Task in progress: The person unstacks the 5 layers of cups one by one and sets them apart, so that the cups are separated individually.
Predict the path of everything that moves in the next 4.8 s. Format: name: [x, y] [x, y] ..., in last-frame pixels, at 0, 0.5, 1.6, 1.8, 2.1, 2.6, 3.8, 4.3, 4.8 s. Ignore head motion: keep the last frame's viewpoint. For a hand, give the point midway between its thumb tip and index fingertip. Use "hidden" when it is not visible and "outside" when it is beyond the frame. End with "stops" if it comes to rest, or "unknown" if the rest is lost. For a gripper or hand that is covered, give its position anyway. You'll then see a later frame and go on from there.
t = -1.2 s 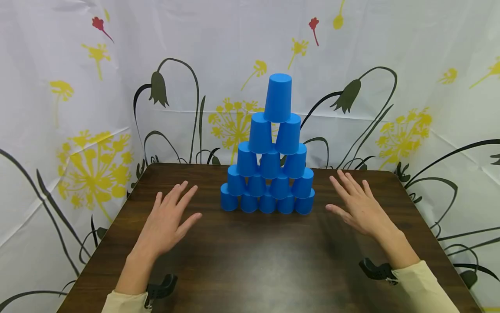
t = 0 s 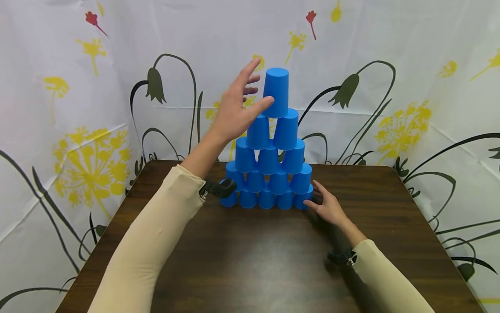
blue plastic cup: [276, 92] [276, 92] [161, 154] [144, 180] [137, 194] [138, 197] [141, 193] stops
left hand: [257, 81] [268, 85] [150, 146] [135, 174] [127, 189] [127, 194] [173, 142] [240, 120] [250, 123]

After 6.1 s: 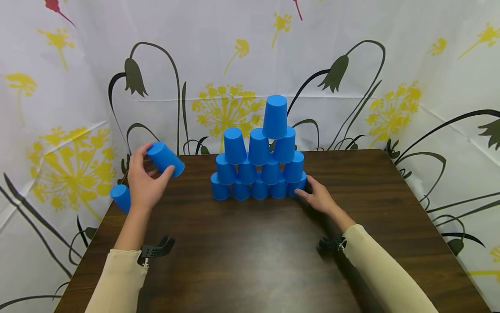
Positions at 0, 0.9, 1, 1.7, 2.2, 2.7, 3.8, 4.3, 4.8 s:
blue plastic cup: [166, 160] [151, 194] [151, 194] [149, 196] [150, 196] [152, 187] stops
blue plastic cup: [275, 116] [275, 116] [275, 116] [275, 116] [275, 116] [275, 116] [275, 116] [276, 114] [257, 108]
left hand: [156, 154] [142, 188] [141, 189] [135, 191] [134, 192] [125, 178] [268, 105] [271, 110] [251, 104]

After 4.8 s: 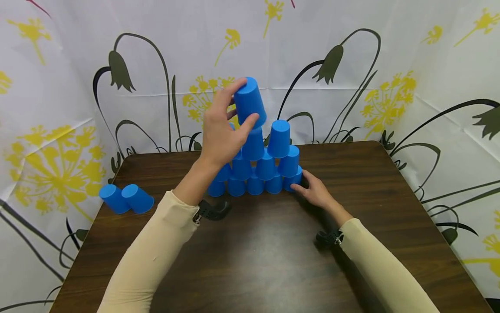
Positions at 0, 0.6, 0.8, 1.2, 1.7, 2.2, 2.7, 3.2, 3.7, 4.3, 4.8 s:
blue plastic cup: [250, 103] [162, 155] [159, 177] [160, 192] [160, 197] [160, 196] [158, 196] [158, 191] stops
blue plastic cup: [226, 141] [226, 141] [226, 141] [226, 141] [226, 141] [226, 141] [226, 141] [226, 141] [226, 141] [228, 141] [195, 144]
left hand: [243, 99] [154, 149] [151, 171] [153, 187] [152, 192] [151, 190] [149, 190] [161, 165] [207, 134] [220, 136] [185, 140]

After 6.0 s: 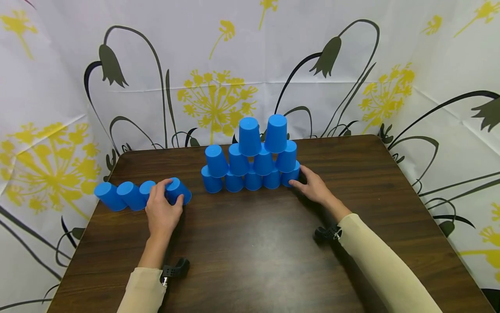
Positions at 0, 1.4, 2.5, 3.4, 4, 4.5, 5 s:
blue plastic cup: [249, 136] [249, 136] [249, 136] [115, 191] [94, 221] [98, 218] [99, 217]
left hand: [170, 187] [215, 144] [241, 133] [104, 186] [81, 217] [85, 214] [74, 213]

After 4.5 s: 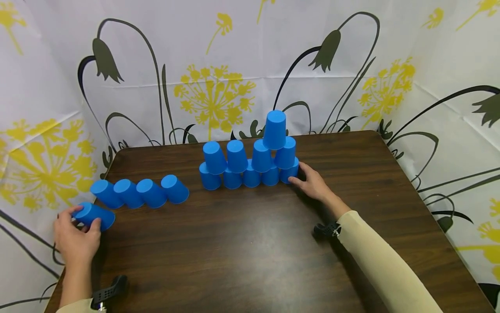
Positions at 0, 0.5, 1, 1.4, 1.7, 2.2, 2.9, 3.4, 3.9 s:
blue plastic cup: [274, 130] [274, 130] [274, 130] [274, 130] [274, 130] [274, 130] [284, 131] [294, 132] [294, 132]
left hand: [81, 213] [70, 212] [132, 167] [237, 140] [262, 125] [267, 127] [270, 127] [262, 127] [264, 128]

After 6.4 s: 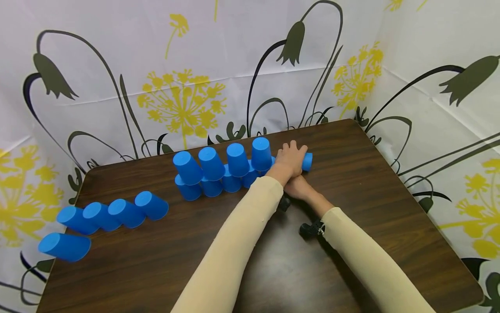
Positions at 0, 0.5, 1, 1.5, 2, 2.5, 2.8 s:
blue plastic cup: [306, 162] [322, 153] [232, 224] [78, 250] [86, 240] [90, 240] [90, 240]
left hand: [293, 158] [310, 155] [228, 211] [74, 240] [75, 233] stops

